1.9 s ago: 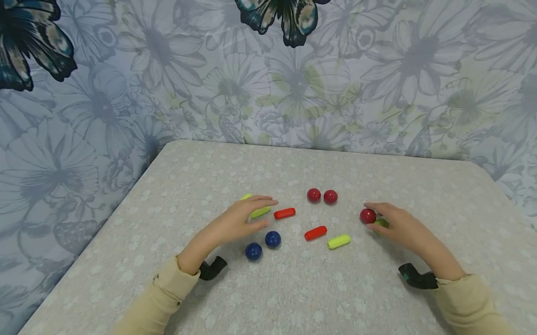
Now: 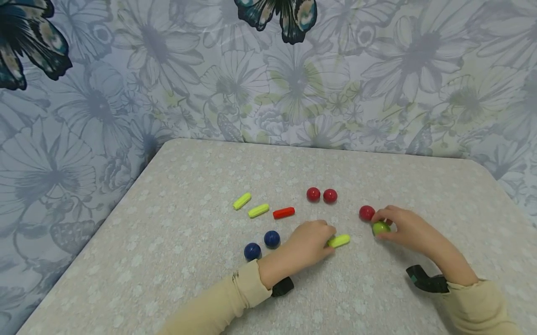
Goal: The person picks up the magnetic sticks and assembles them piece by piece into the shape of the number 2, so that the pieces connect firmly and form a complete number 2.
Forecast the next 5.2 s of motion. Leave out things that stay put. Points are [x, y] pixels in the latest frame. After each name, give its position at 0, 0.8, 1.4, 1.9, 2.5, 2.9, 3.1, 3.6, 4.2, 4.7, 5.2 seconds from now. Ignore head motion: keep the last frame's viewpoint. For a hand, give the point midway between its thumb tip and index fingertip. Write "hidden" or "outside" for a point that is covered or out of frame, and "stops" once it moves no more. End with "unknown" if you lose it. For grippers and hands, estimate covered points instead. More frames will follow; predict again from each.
yellow magnetic stick: [339, 241] [340, 239] [337, 237] [336, 237] [328, 239] [324, 240] [322, 241] [316, 241] [297, 236] [291, 224] [291, 224]
green magnetic ball: [381, 229] [359, 238] [357, 237] [355, 237] [348, 241] [344, 242] [342, 243] [336, 243] [318, 241] [312, 227] [312, 226]
blue magnetic ball: [272, 239] [272, 239] [272, 239] [274, 237] [296, 235] [298, 236] [301, 238] [295, 238] [279, 231] [272, 220] [271, 220]
red magnetic stick: [315, 231] [315, 231] [315, 231] [315, 231] [315, 231] [315, 231] [315, 231] [315, 231] [316, 229] [326, 237] [311, 256]
left hand: [326, 246] [325, 241] [285, 233] [272, 238] [293, 236] [295, 237] [297, 239] [301, 243] [292, 238] [286, 226] [285, 225]
right hand: [367, 232] [343, 239] [340, 240] [339, 240] [331, 243] [326, 244] [325, 245] [319, 245] [309, 229] [311, 233] [301, 246]

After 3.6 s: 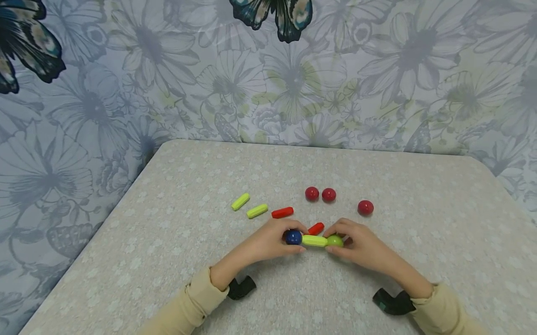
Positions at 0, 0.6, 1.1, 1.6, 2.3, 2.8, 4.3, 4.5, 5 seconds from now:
yellow magnetic stick: [315, 241] [295, 236] [289, 225] [289, 224] [289, 228] [290, 229] [286, 229] [287, 229] [291, 228]
green magnetic ball: [335, 243] [316, 241] [310, 227] [310, 226] [310, 228] [308, 228] [303, 229] [304, 228] [309, 228]
blue magnetic ball: [293, 238] [277, 231] [269, 221] [269, 221] [272, 226] hidden hidden hidden hidden
red magnetic stick: [315, 229] [315, 229] [325, 237] [310, 256] [311, 251] [310, 251] [307, 250] [309, 248] [312, 248]
red magnetic ball: [365, 207] [365, 207] [365, 207] [365, 207] [365, 207] [365, 207] [325, 263] [318, 276] [318, 272]
left hand: [300, 243] [291, 238] [284, 227] [283, 226] [286, 230] [297, 229] [291, 228] [292, 227] [297, 227]
right hand: [318, 245] [307, 229] [310, 233] [299, 247] [303, 239] [302, 240] [314, 259] [307, 265] [305, 261]

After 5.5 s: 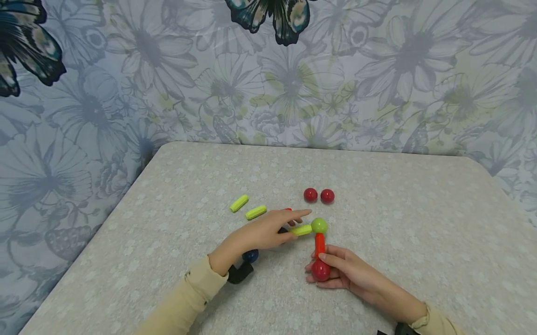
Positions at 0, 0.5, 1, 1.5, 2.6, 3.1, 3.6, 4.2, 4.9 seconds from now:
blue magnetic ball: [250, 255] [250, 255] [261, 259] [261, 260] [262, 263] [262, 263] hidden hidden [253, 259]
yellow magnetic stick: [256, 212] [256, 212] [256, 212] [256, 212] [259, 216] [282, 251] [296, 264] [303, 267] [304, 268]
left hand: [296, 224] [257, 241] [260, 262] [261, 252] [248, 220] [270, 253] [284, 267] [290, 270] [254, 264]

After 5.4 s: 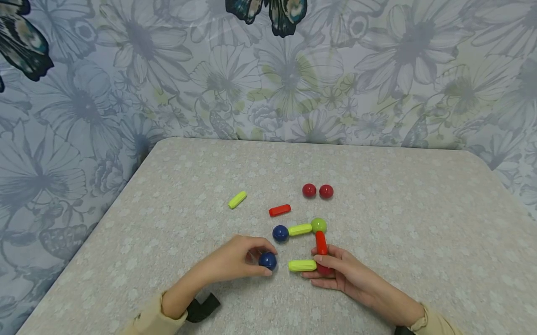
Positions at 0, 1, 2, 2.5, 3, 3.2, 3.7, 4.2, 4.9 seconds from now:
yellow magnetic stick: [300, 230] [301, 229] [302, 229] [301, 229] [304, 226] [304, 225] [304, 218] [299, 218] [298, 215]
green magnetic ball: [319, 226] [320, 225] [320, 225] [320, 225] [322, 223] [322, 221] [322, 216] [316, 213] [316, 212]
blue magnetic ball: [280, 234] [282, 232] [281, 232] [281, 232] [284, 229] [285, 227] [285, 221] [280, 221] [279, 219]
red magnetic stick: [321, 244] [322, 243] [322, 243] [322, 243] [324, 240] [324, 239] [323, 231] [319, 229] [318, 228]
red magnetic ball: [325, 267] [326, 266] [325, 267] [324, 267] [326, 263] [326, 262] [325, 253] [322, 250] [320, 249]
blue magnetic ball: [268, 262] [280, 262] [280, 262] [279, 262] [281, 257] [281, 255] [281, 248] stops
yellow magnetic stick: [303, 266] [303, 263] [303, 264] [303, 264] [305, 259] [305, 257] [303, 250] [300, 248] [300, 247]
red magnetic stick: [280, 210] [280, 210] [281, 209] [272, 203] [255, 248] [262, 276] [279, 272] stops
left hand: [268, 264] [278, 257] [276, 209] [267, 206] [256, 245] [263, 259] [276, 254] stops
right hand: [306, 253] [307, 252] [307, 253] [307, 252] [309, 250] [308, 248] [308, 240] [312, 239] [321, 190]

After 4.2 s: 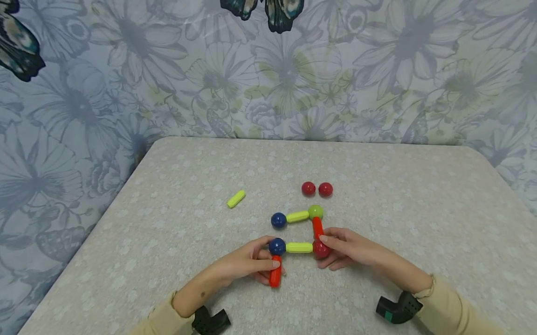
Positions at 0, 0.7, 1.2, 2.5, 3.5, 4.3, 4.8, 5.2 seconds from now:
yellow magnetic stick: [298, 217] [297, 214] [297, 214] [301, 204] [301, 204] hidden hidden hidden
green magnetic ball: [315, 212] [315, 210] [315, 210] [318, 201] [319, 200] hidden hidden hidden
blue magnetic ball: [279, 221] [278, 218] [278, 218] [282, 208] stops
red magnetic stick: [318, 228] [318, 227] [317, 227] [319, 217] [318, 213] [320, 219] stops
red magnetic ball: [321, 248] [320, 248] [320, 247] [324, 236] hidden [321, 237] stops
blue magnetic ball: [277, 247] [277, 244] [277, 244] [283, 232] stops
yellow magnetic stick: [300, 248] [299, 247] [299, 246] [304, 234] stops
red magnetic stick: [275, 272] [276, 269] [276, 268] [283, 253] [279, 252] stops
red magnetic ball: [326, 190] [326, 190] [328, 188] [282, 277] [277, 274] stops
left hand: [275, 252] [274, 249] [274, 248] [279, 238] [276, 236] stops
right hand: [311, 238] [320, 188] [318, 185] [274, 271] [305, 232] [235, 185] [231, 198] [231, 195]

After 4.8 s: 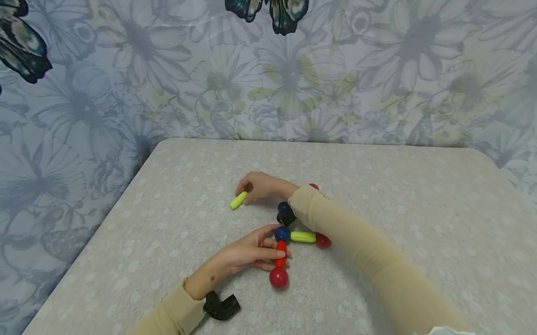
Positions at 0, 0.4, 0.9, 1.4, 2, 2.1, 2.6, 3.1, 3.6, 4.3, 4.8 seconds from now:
yellow magnetic stick: [238, 200] [239, 196] [269, 208] [314, 255] [308, 280] stops
red magnetic ball: [314, 186] [314, 186] [314, 186] [314, 186] [314, 186] [314, 186] [314, 186] [314, 186] [314, 186] [323, 187] [344, 211]
right hand: [234, 199] [234, 197] [264, 212] [307, 261] [301, 285] [299, 286] [299, 283] [318, 245] [312, 186] [312, 186] [332, 211]

